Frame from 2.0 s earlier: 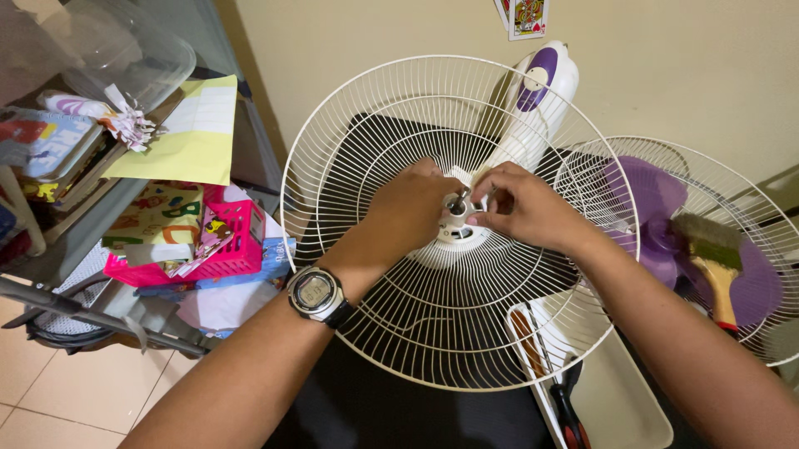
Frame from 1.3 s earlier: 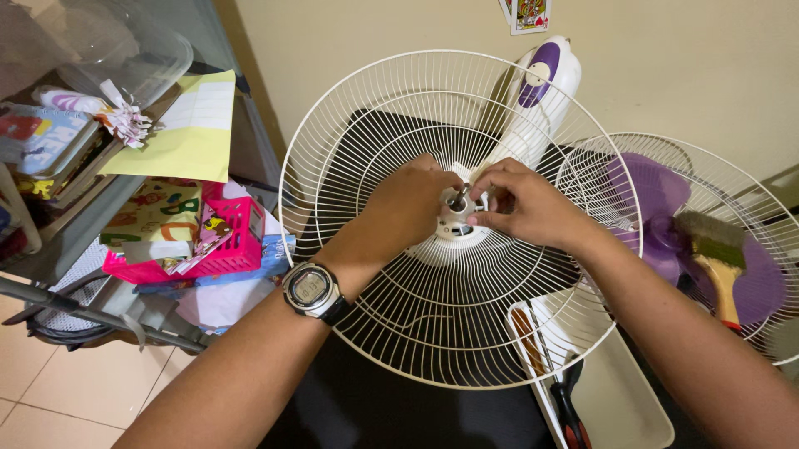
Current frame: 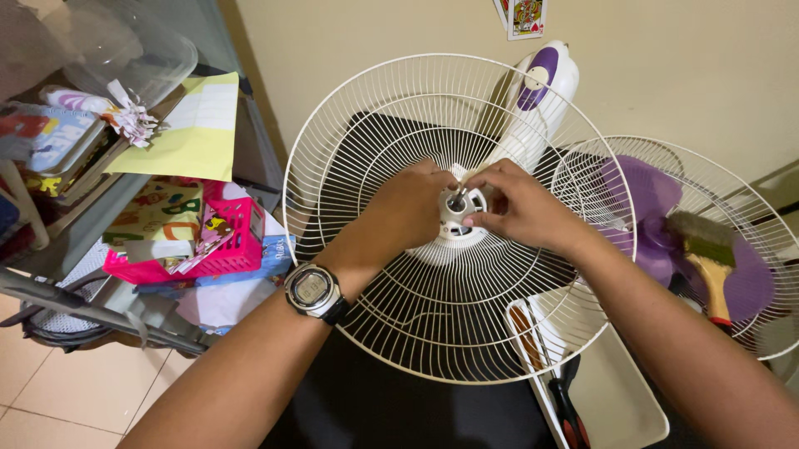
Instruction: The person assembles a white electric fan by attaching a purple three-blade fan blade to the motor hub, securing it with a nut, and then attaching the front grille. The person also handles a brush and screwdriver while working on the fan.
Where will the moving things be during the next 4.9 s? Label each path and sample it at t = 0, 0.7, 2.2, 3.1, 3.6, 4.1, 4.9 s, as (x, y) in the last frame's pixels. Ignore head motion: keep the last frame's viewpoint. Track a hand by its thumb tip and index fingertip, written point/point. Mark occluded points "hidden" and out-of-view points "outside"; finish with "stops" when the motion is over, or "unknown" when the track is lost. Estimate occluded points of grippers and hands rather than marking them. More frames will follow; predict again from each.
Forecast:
left hand: (431, 223)/(448, 193) (439, 208)/(452, 190) (446, 215)/(458, 193) (452, 213)/(456, 194) (449, 215)/(457, 199) (441, 209)/(445, 200) (434, 228)/(442, 188)
right hand: (467, 226)/(462, 191) (469, 224)/(473, 206) (465, 228)/(481, 206) (465, 232)/(462, 189) (465, 230)/(468, 200) (498, 230)/(494, 198) (510, 246)/(501, 210)

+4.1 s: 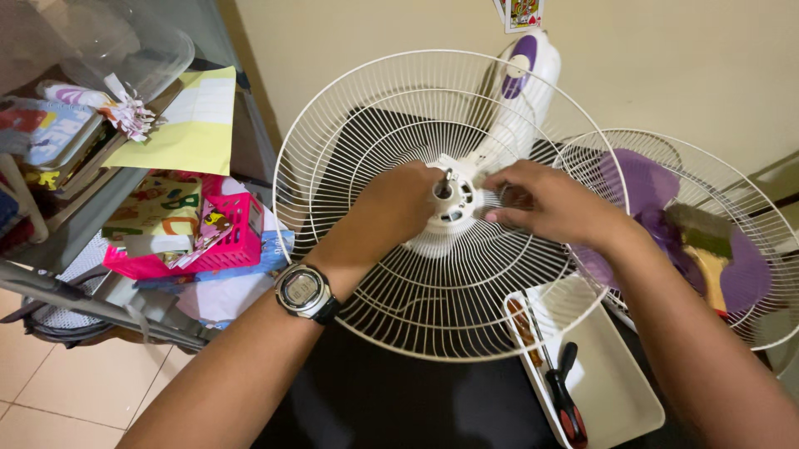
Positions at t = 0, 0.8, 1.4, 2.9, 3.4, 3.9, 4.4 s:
left hand: (434, 201)/(437, 192) (426, 219)/(433, 179) (292, 172)/(266, 134) (337, 175)/(334, 146) (450, 161)/(457, 158) (450, 154)/(451, 155) (449, 159)/(451, 162)
right hand: (491, 221)/(486, 189) (502, 236)/(493, 201) (600, 207)/(619, 174) (607, 213)/(626, 178) (508, 233)/(479, 182) (502, 233)/(478, 185) (500, 236)/(474, 186)

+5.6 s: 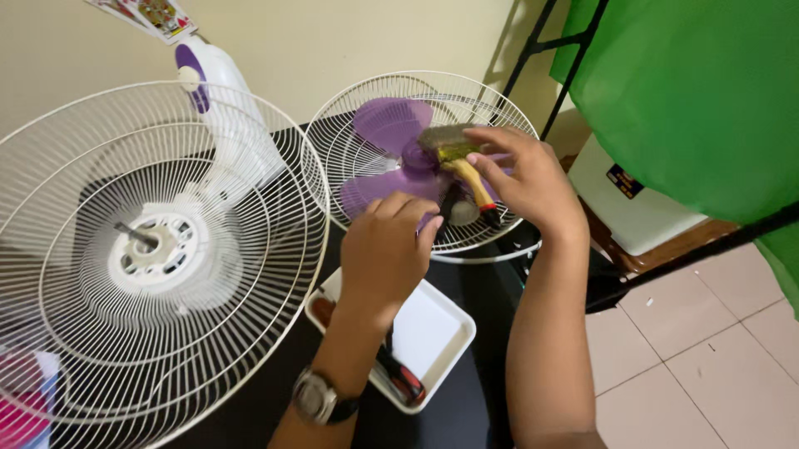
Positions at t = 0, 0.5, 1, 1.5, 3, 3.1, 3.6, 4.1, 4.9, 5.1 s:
purple three-blade fan propeller: (419, 158) (419, 158) (430, 160) (426, 103) (430, 69) (431, 72) (429, 86) (424, 96) (473, 68) (422, 79)
wooden-handled paintbrush: (462, 166) (464, 168) (479, 147) (499, 127) (454, 176) (455, 174) (466, 151) stops
left hand: (439, 219)/(432, 210) (431, 176)/(414, 142) (442, 176)/(423, 143) (444, 127)/(425, 74) (452, 93)/(436, 29) (451, 98)/(436, 35) (460, 98)/(422, 46) (449, 98)/(411, 59) (421, 124)/(426, 90) (363, 166)/(363, 132)
right hand: (471, 161)/(468, 131) (462, 193)/(479, 146) (486, 164)/(496, 137) (507, 153)/(517, 120) (464, 186)/(470, 162) (467, 183)/(475, 158) (465, 144)/(457, 129) (464, 149)/(457, 130) (527, 122)/(521, 101) (496, 128)/(489, 98)

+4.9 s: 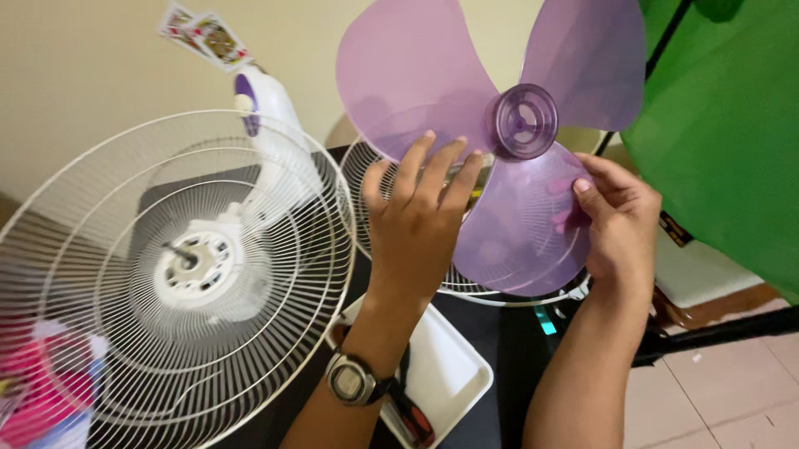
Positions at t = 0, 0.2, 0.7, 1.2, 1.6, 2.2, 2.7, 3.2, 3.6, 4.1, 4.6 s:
purple three-blade fan propeller: (524, 122) (472, 132) (276, 172) (146, 205) (137, 214) (36, 240) (91, 242) (120, 238) (124, 244) (124, 250) (115, 250)
left hand: (469, 181)/(477, 152) (409, 218)/(414, 190) (213, 327)/(197, 279) (11, 299)/(12, 276) outside outside outside (24, 270)/(17, 265) (31, 287)/(21, 281) (34, 314)/(31, 302) (24, 326)/(29, 312)
right hand: (575, 180)/(571, 159) (542, 187)/(538, 157) (376, 191)/(355, 168) (301, 179)/(275, 172) (296, 180)/(267, 180) (239, 130)/(209, 148) (245, 187)/(224, 171) (238, 223)/(226, 195) (250, 225)/(230, 198) (287, 214)/(249, 194) (287, 220)/(247, 198)

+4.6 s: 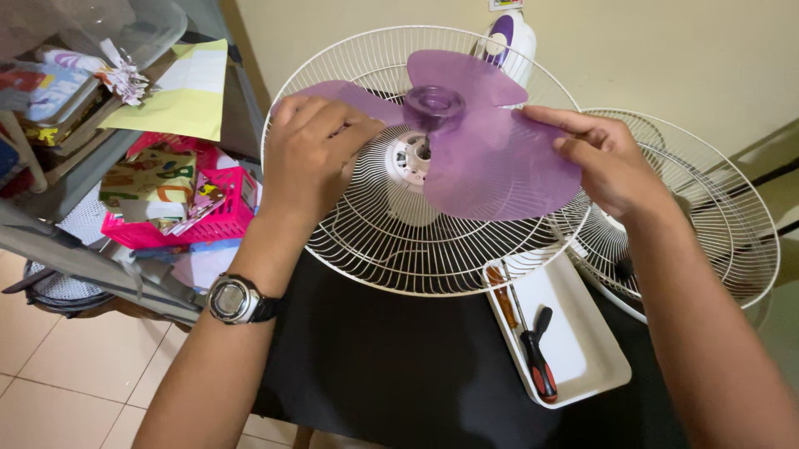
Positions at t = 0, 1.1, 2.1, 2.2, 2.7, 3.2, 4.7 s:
purple three-blade fan propeller: (432, 110) (436, 120) (442, 132) (441, 134) (441, 134) (439, 135) (439, 144)
left hand: (360, 138)/(377, 128) (368, 145)/(368, 135) (448, 151)/(450, 121) (447, 154)/(449, 124) (444, 159)/(443, 125) (441, 157)/(433, 139) (431, 134)/(434, 138)
right hand: (556, 146)/(529, 114) (534, 187)/(516, 145) (541, 163)/(531, 138) (536, 162)/(529, 137) (539, 168)/(530, 140) (524, 153)/(517, 135) (480, 180)/(478, 151)

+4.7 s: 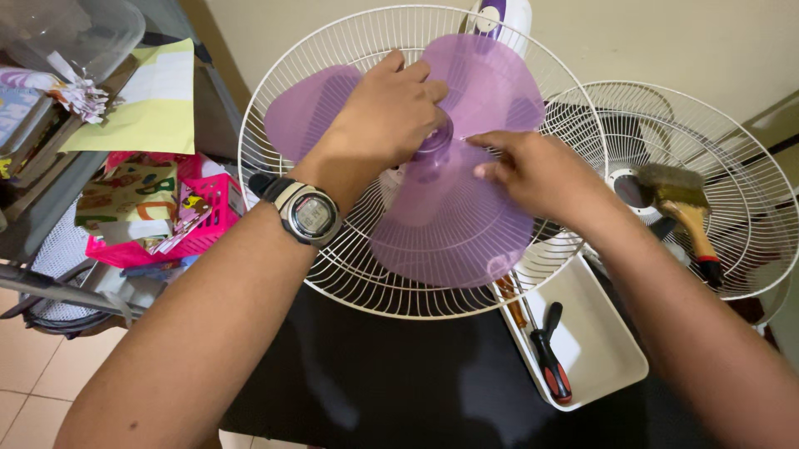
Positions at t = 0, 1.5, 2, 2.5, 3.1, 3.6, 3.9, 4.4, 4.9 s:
left hand: (419, 125)/(423, 128) (423, 128)/(435, 127) (430, 125)/(437, 128) (425, 131)/(431, 127) (430, 124)/(436, 127) (425, 126)/(435, 125) (423, 132)/(434, 121) (505, 149)/(507, 135) (715, 288)/(718, 270)
right hand: (476, 173)/(471, 140) (482, 176)/(472, 142) (470, 190)/(461, 151) (476, 191)/(466, 151) (483, 179)/(468, 143) (485, 173)/(467, 139) (493, 160)/(483, 131) (551, 157)/(543, 131) (744, 227)/(743, 206)

